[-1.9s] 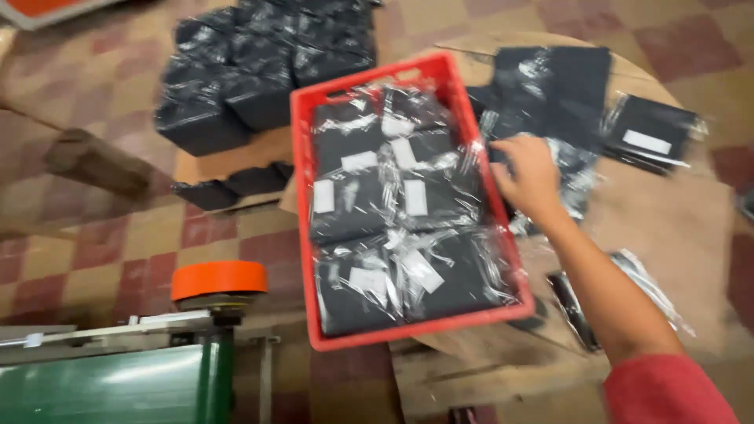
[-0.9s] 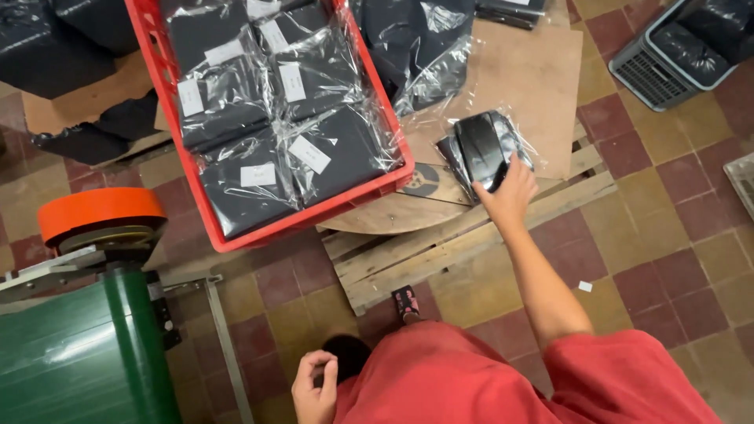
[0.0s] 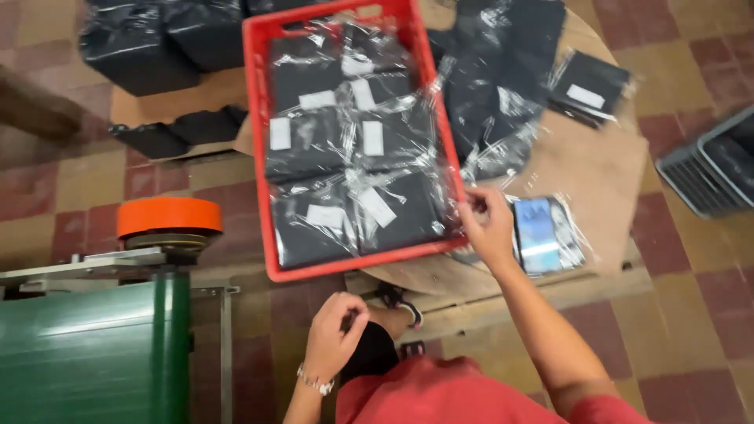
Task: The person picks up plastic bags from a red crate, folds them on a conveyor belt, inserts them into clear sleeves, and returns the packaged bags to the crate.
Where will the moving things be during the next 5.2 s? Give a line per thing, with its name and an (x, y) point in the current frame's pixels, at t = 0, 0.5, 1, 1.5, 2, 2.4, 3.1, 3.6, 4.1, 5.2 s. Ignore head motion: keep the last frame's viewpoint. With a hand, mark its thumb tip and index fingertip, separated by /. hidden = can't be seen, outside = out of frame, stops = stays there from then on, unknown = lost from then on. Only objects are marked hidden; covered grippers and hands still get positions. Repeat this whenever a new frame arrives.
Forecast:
black bag pack in clear labelled sleeve: (375, 49) (375, 49) (369, 36) (346, 7) (369, 60) (375, 27) (362, 25) (364, 32) (377, 59) hidden
left hand: (364, 311)/(364, 314) (335, 108)/(332, 109) (338, 74)/(336, 74) (323, 42)/(353, 62) (353, 72)/(354, 70) (319, 21)/(349, 38) (362, 65)/(357, 59) (373, 71)/(367, 84) (338, 45)/(334, 42) (206, 414)/(193, 404)
right hand: (463, 205)/(466, 193) (397, 59)/(410, 48) (398, 28)/(407, 32) outside outside outside (378, 15)/outside (375, 21)/(378, 8) (393, 54)/(411, 29) (221, 247)/(201, 228)

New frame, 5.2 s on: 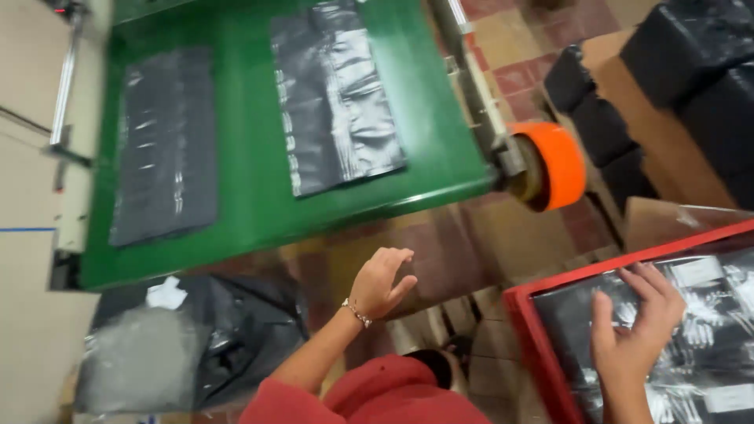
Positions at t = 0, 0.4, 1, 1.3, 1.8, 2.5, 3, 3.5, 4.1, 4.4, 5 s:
stack of black plastic bags: (166, 145) (166, 145) (166, 145) (161, 143) (165, 156) (193, 144) (211, 149) (194, 136) (204, 144) (211, 147) (232, 155)
left hand: (414, 274)/(411, 253) (266, 323)/(261, 303) (183, 241)/(160, 215) (186, 228)/(162, 211) (112, 249)/(121, 243) (104, 106)/(105, 101) (155, 112)/(157, 114) (198, 134)/(186, 111) (201, 139)/(198, 118) (196, 133)/(198, 118) (70, 135)/(33, 139)
right hand: (601, 289)/(623, 271) (315, 298)/(318, 278) (196, 180)/(224, 182) (198, 187)/(222, 199) (209, 209)/(223, 203) (238, 118)/(232, 147) (244, 153)/(246, 155) (229, 116)/(248, 113) (213, 85)/(218, 58) (216, 98)/(228, 83) (212, 102)/(223, 84)

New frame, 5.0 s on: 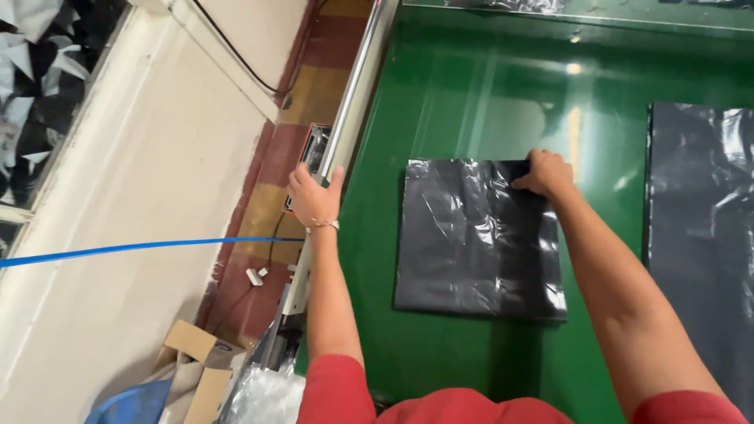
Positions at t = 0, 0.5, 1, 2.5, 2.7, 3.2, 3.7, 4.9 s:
stack of black plastic bags: (481, 239) (482, 244) (481, 236) (483, 263) (476, 276) (480, 288) (473, 285) (494, 345)
left hand: (343, 173)/(306, 166) (429, 222)/(430, 220) (302, 212)/(301, 200) (407, 204)/(458, 224) (379, 221)/(419, 231) (473, 269)/(470, 242) (448, 324)/(433, 264) (459, 330)/(442, 326)
right hand: (512, 184)/(532, 162) (512, 188)/(523, 169) (515, 183)/(533, 166) (528, 216)/(536, 212) (535, 305)/(527, 298) (474, 307)/(479, 260) (470, 279)/(500, 241) (516, 344)/(524, 336)

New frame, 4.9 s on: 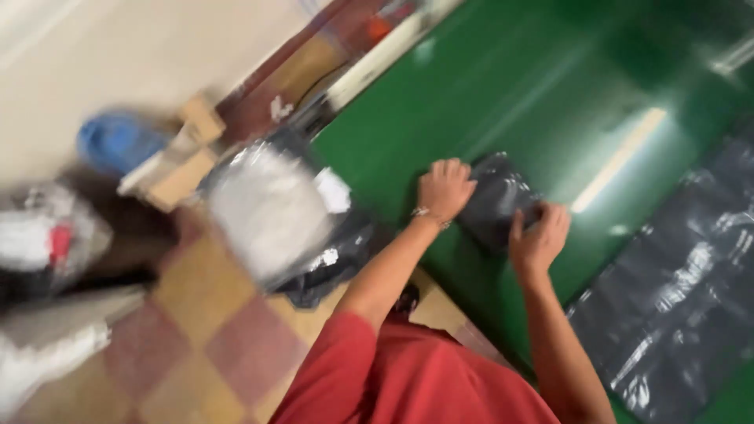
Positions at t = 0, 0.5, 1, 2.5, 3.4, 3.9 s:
left hand: (472, 183)/(463, 171) (302, 317)/(299, 308) (157, 393)/(157, 395) (125, 52)/(129, 53) outside outside
right hand: (514, 212)/(527, 205) (461, 197)/(467, 167) (255, 215)/(254, 203) outside outside outside

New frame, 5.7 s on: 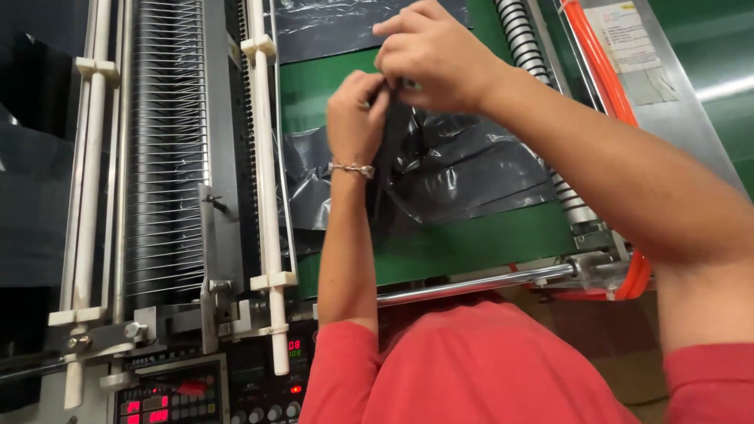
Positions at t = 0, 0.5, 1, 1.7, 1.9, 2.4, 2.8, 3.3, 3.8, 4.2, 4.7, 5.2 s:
wrinkled black plastic bags: (406, 159) (375, 86) (389, 104) (407, 127) (380, 106) (391, 12) outside (427, 78) (416, 170) (402, 150) (415, 171) (418, 165)
left hand: (389, 88)/(393, 87) (348, 138)/(324, 126) (512, 189)/(522, 181) (455, 188)/(441, 183) (384, 208)/(347, 201) (310, 149)/(301, 146) (219, 34)/(192, 19) (371, 154)/(371, 159) (359, 207)/(359, 212) (343, 209)/(342, 214) (348, 216)/(345, 220) (337, 216)/(336, 221)

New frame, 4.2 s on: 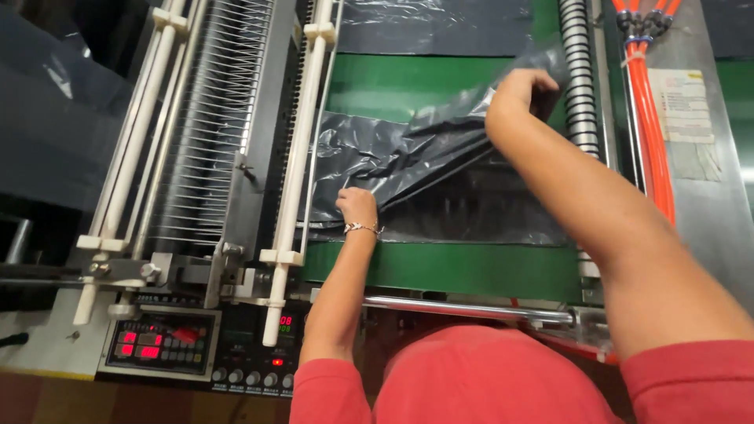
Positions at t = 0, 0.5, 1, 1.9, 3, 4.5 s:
wrinkled black plastic bags: (424, 153) (433, 177) (438, 172) (433, 181) (425, 169) (425, 169)
left hand: (356, 197)/(354, 201) (359, 204)/(356, 207) (348, 201)/(347, 205) (384, 170)/(355, 148) (367, 166)/(333, 149) outside
right hand: (532, 105)/(537, 102) (540, 187)/(550, 187) (549, 202)/(560, 202) (447, 157)/(470, 131) (453, 163)/(478, 147) outside

